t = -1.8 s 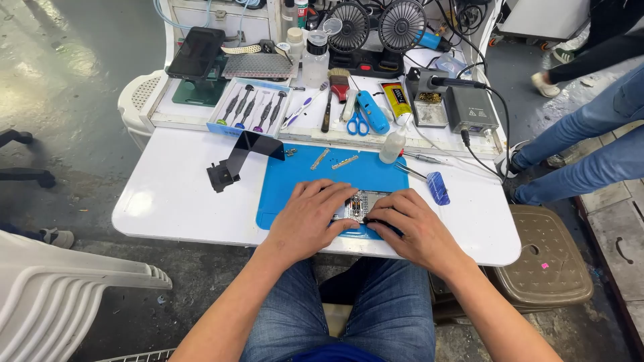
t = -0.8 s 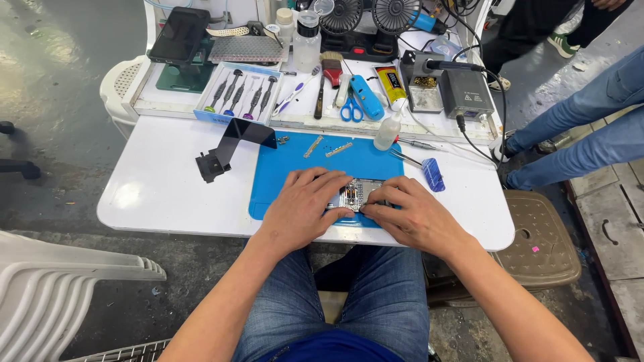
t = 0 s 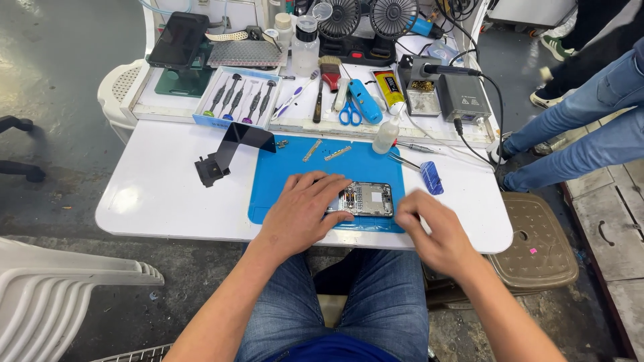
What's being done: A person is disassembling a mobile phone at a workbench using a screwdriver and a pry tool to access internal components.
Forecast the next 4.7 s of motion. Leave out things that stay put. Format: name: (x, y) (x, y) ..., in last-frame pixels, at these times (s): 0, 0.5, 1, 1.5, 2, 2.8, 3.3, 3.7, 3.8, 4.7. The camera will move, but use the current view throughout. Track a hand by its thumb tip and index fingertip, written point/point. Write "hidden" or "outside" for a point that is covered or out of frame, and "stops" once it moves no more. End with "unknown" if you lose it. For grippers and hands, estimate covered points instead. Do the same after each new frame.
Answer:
right hand: (395, 215)/(395, 225) (441, 257)/(438, 272) (375, 222)/(363, 208) (368, 217)/(362, 215) (361, 201)/(372, 180) (360, 205)/(373, 180) (360, 210)/(372, 181) (366, 208)/(373, 180) (368, 205)/(376, 182) (366, 210)/(371, 182)

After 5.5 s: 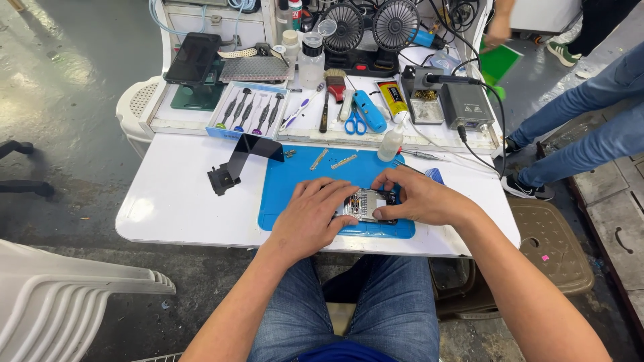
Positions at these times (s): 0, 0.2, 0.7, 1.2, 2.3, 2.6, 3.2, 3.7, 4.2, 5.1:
right hand: (373, 215)/(377, 187) (372, 215)/(378, 189) (381, 203)/(379, 189) (479, 209)/(474, 214) (373, 228)/(370, 198) stops

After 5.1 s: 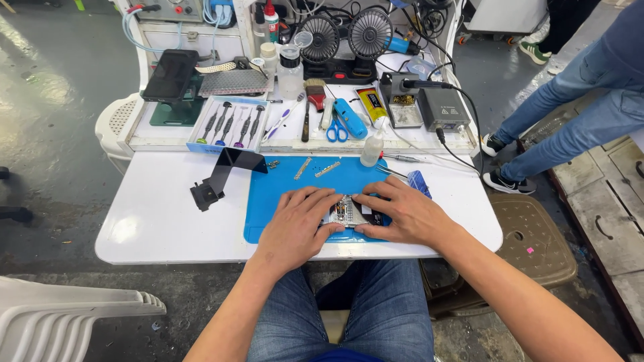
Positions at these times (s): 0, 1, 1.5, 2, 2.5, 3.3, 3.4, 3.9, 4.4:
left hand: (342, 226)/(341, 198) (342, 226)/(340, 198) (341, 225)/(340, 198) (342, 226)/(341, 198) (342, 225)/(341, 199) (341, 227)/(340, 197) (342, 227)/(340, 198) (347, 231)/(346, 200) (368, 226)/(368, 197)
right hand: (357, 228)/(356, 201) (355, 226)/(354, 200) (355, 226)/(355, 199) (356, 228)/(358, 197) (354, 227)/(354, 196) (527, 219)/(503, 229) (564, 236)/(550, 246) (545, 241)/(539, 254) (522, 265)/(526, 254)

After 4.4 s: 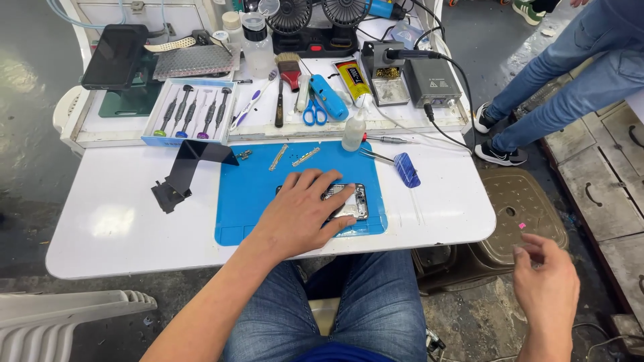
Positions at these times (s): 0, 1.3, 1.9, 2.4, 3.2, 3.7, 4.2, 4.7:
metal tweezers: (380, 158) (380, 158) (380, 158) (378, 154) (383, 176) (377, 179) stops
left hand: (353, 221)/(352, 189) (337, 217)/(339, 197) (337, 218)/(339, 198) (335, 216)/(336, 197) (336, 216)/(331, 178) (336, 215)/(338, 198) stops
right hand: (519, 250)/(523, 238) (351, 213)/(352, 184) (352, 216)/(354, 185) (381, 156)/(374, 152) (379, 174)/(371, 166) (371, 178)/(364, 174) (371, 179)/(364, 177) (372, 180)/(365, 179)

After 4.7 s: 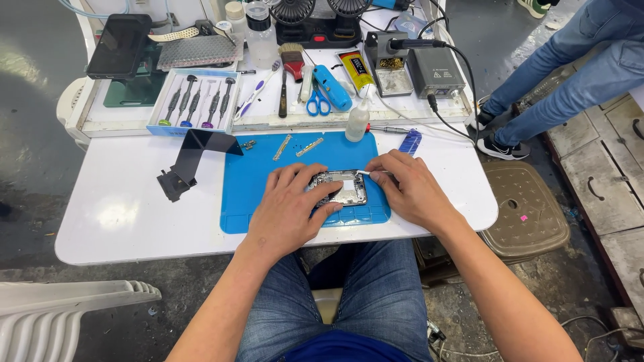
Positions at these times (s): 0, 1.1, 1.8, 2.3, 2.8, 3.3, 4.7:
metal tweezers: (379, 173) (379, 173) (379, 174) (383, 175) (400, 167) (406, 163) (384, 153)
left hand: (337, 204)/(339, 189) (337, 204)/(339, 189) (336, 204)/(339, 188) (336, 204)/(339, 187) (340, 204)/(340, 187) (353, 202)/(345, 180) (353, 204)/(345, 181)
right hand: (373, 170)/(366, 170) (372, 172)/(366, 168) (374, 173)/(367, 171) (377, 174)/(371, 173) (391, 168)/(385, 163) (394, 161)/(381, 157) (373, 157)/(369, 163)

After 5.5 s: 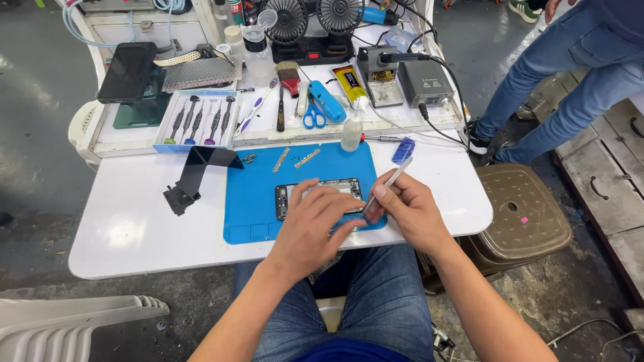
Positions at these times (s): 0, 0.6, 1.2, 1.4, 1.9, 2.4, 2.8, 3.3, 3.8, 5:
metal tweezers: (387, 185) (385, 219) (400, 221) (401, 222) (430, 170) (352, 183) (336, 185) (342, 182) (364, 193) (405, 220)
left hand: (363, 220)/(364, 205) (375, 262)/(372, 260) (359, 263)/(356, 271) (366, 263)/(354, 283) (417, 299)/(433, 285) (345, 212)/(321, 164) (343, 214)/(314, 159) (345, 214)/(332, 187) (344, 211)/(333, 190) (363, 233)/(367, 236)
right hand: (377, 186)/(369, 191) (388, 220)/(372, 222) (403, 218)/(391, 219) (405, 218)/(393, 220) (419, 171)/(408, 179) (354, 190)/(349, 181) (351, 186)/(350, 181) (351, 187)/(352, 184) (355, 201)/(364, 200) (374, 230)/(375, 229)

